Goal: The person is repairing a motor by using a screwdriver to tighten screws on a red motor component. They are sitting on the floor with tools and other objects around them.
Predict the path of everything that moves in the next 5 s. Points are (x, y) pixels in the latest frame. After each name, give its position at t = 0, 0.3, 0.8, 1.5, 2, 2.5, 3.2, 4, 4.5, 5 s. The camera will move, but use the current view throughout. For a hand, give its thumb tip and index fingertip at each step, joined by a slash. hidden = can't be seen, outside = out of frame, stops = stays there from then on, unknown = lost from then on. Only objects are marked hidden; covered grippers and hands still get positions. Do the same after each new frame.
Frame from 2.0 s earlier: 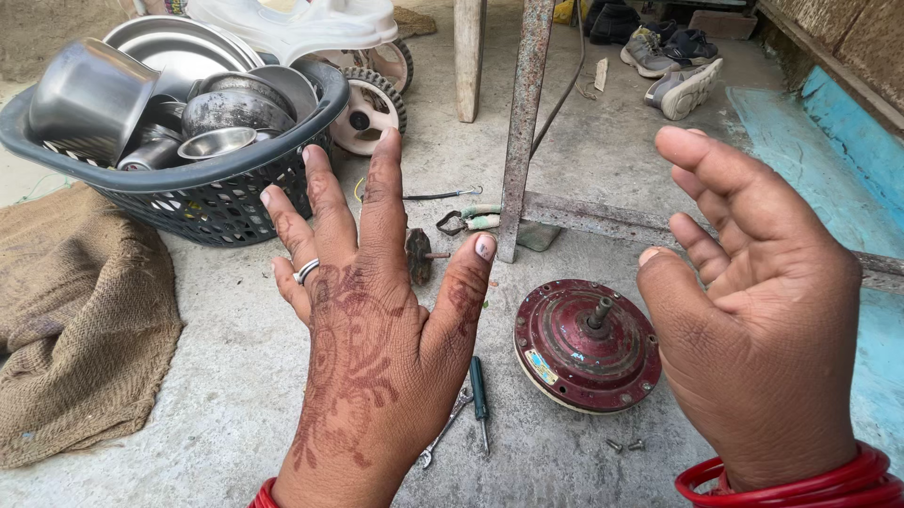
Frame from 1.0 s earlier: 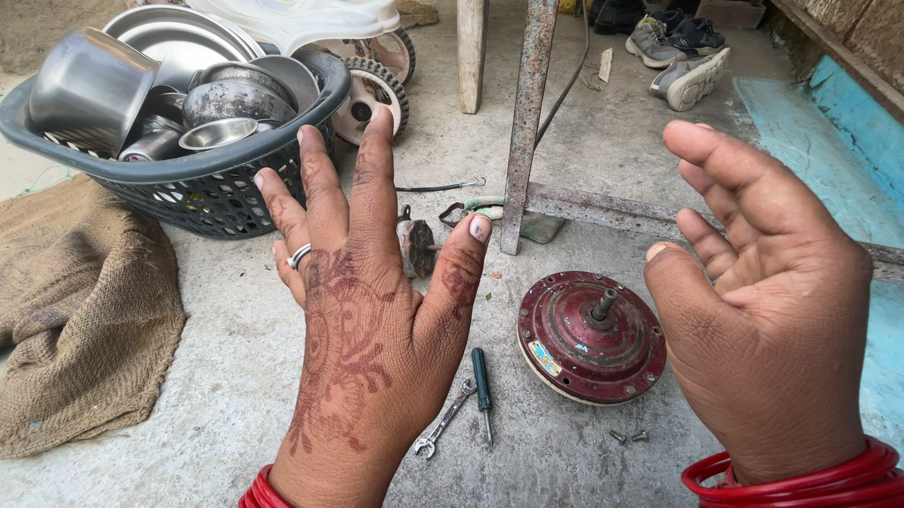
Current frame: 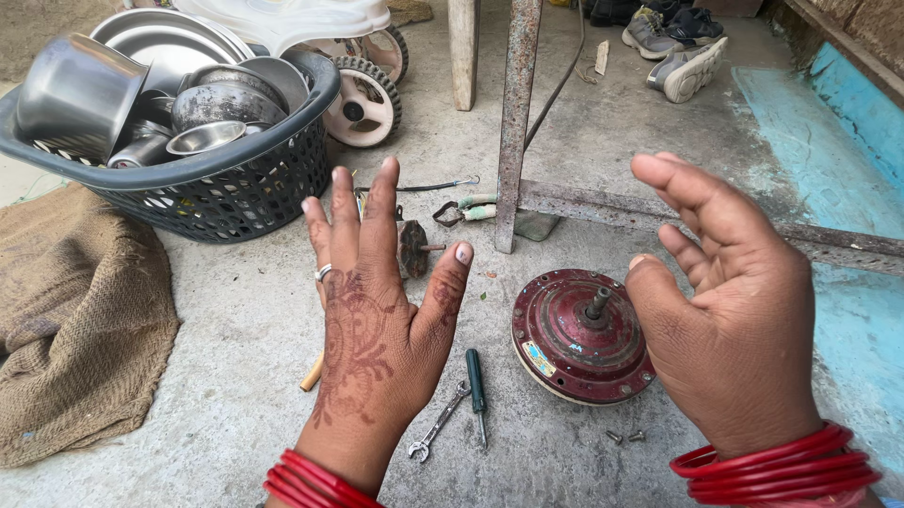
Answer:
green-handled screwdriver: (477, 392) (477, 392) (477, 392) (477, 392) (475, 354) (473, 320) (591, 328) (669, 292) (684, 289) (704, 284)
small silver wrench: (441, 419) (441, 419) (441, 419) hidden hidden hidden hidden (455, 407) (461, 362) (494, 333)
left hand: (465, 256)/(387, 165) (484, 283)/(426, 205) (473, 311)/(441, 267) (486, 363)/(467, 318) (472, 391)/(451, 346) (459, 339)/(450, 316) (557, 363)/(557, 331) (441, 383)/(424, 373) (436, 371)/(426, 373) (556, 419)/(555, 358)
right hand: (638, 256)/(647, 166) (650, 284)/(645, 212) (618, 332)/(605, 277) (610, 336)/(612, 295) (620, 340)/(621, 300) (615, 349)/(617, 307) (576, 350)/(582, 326) (704, 288)/(687, 283) (724, 284)/(711, 266) (714, 295)/(724, 265)

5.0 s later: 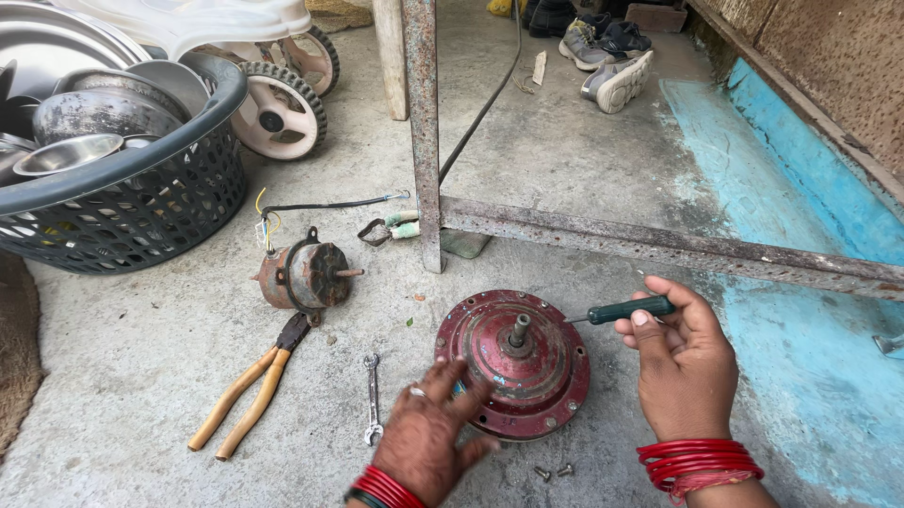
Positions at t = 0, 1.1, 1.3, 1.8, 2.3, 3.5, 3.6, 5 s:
green-handled screwdriver: (620, 310) (617, 318) (605, 344) (585, 380) (539, 378) (568, 348) (564, 349) (547, 358)
round red motor housing: (511, 364) (513, 367) (514, 365) (514, 369) (469, 362) (450, 357) (451, 354) (455, 362)
left hand: (490, 450)/(489, 381) (454, 396)/(444, 383) (454, 396)/(448, 390) (451, 391)/(435, 363) (405, 379)/(394, 354) (471, 428)/(423, 349) (471, 432)/(419, 350) (470, 438)/(423, 337)
right hand: (640, 312)/(648, 281) (638, 319)/(639, 290) (639, 328)/(644, 307) (601, 348)/(596, 337) (561, 351)/(556, 332) (588, 339)/(592, 312) (582, 344)/(586, 314) (545, 346)/(554, 322)

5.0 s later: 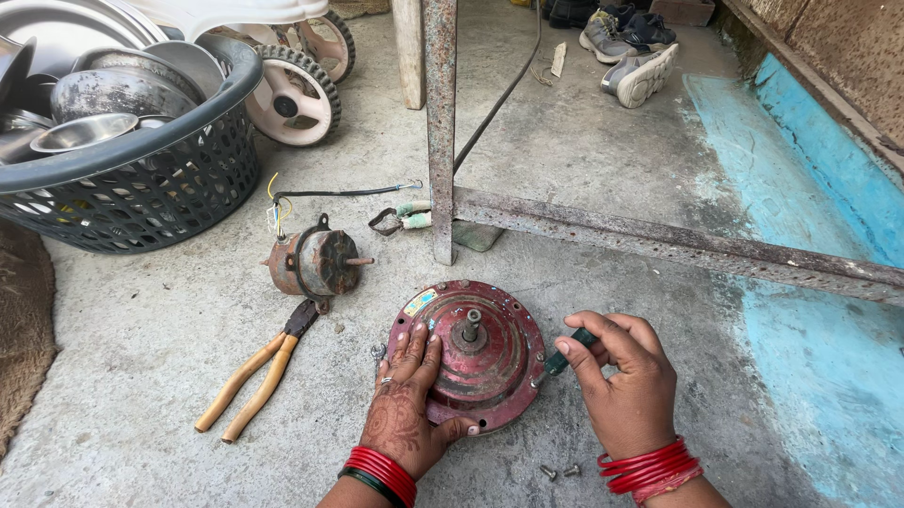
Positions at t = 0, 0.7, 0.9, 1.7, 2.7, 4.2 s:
green-handled screwdriver: (564, 356) (567, 350) (567, 345) (569, 351) (567, 342) (535, 371)
left hand: (479, 433)/(434, 328) (481, 429)/(434, 327) (480, 429)/(435, 325) (476, 429)/(433, 327) (480, 426)/(429, 327) (451, 434)/(416, 332)
right hand: (561, 343)/(571, 317) (566, 341)/(580, 309) (574, 339)/(586, 304) (577, 341)/(592, 311) (569, 334)/(588, 302) (533, 366)/(542, 327)

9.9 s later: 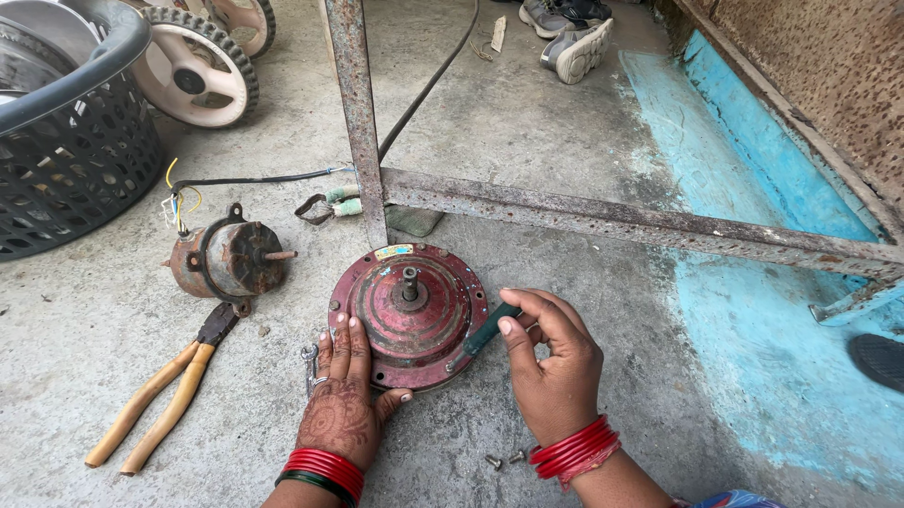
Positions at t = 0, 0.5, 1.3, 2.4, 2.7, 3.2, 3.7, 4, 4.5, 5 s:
right hand: (503, 319)/(507, 290) (487, 326)/(507, 295) (503, 322)/(514, 285) (484, 330)/(501, 291) (502, 324)/(504, 286) (492, 325)/(510, 290) (491, 324)/(507, 288) (504, 322)/(511, 283) stops

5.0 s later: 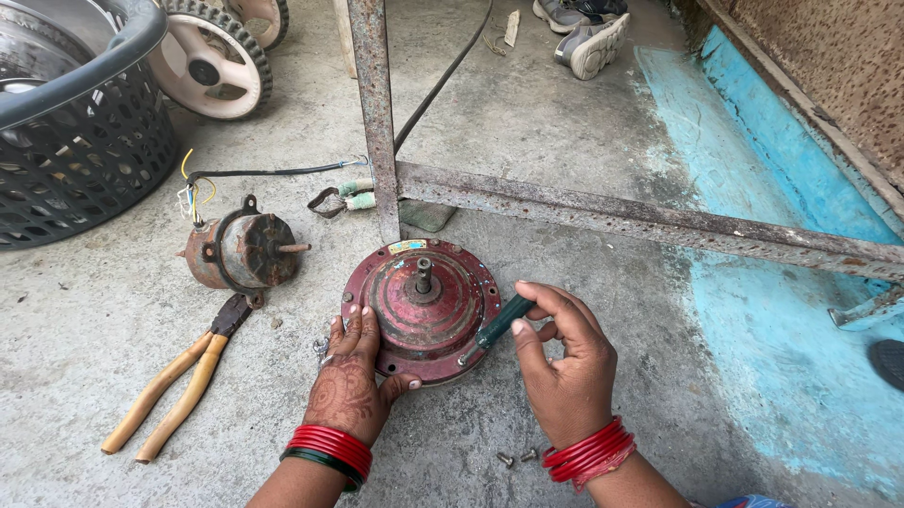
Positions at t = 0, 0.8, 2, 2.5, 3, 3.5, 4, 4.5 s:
right hand: (516, 324)/(523, 284) (513, 320)/(524, 286) (502, 322)/(524, 282) (494, 328)/(512, 286) (488, 329)/(493, 292) (500, 322)/(503, 283) (501, 319)/(505, 277) (503, 318)/(516, 281)

